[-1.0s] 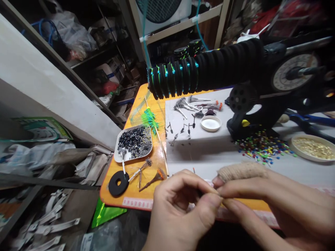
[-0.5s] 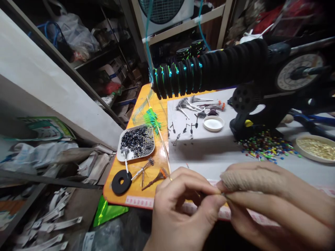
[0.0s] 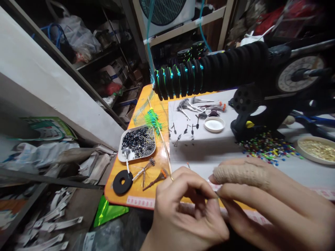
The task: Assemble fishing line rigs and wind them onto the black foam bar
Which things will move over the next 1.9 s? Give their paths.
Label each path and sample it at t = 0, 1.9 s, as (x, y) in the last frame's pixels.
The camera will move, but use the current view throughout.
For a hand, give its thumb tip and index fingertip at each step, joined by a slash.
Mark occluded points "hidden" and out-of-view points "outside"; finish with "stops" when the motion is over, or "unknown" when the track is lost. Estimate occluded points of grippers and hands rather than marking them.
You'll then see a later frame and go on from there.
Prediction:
left hand: (207, 196)/(211, 202) (212, 195)/(219, 203)
right hand: (221, 204)/(217, 203) (223, 199)/(225, 204)

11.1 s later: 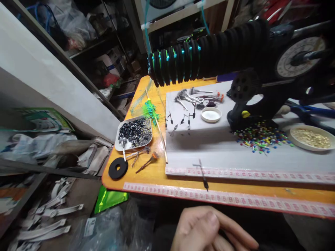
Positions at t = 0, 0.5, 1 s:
thin fishing line rig with small fittings: (205, 181) (196, 173) (210, 157)

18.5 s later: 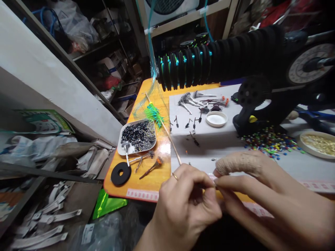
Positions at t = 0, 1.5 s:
right hand: (221, 191)/(212, 188) (225, 192)/(224, 192)

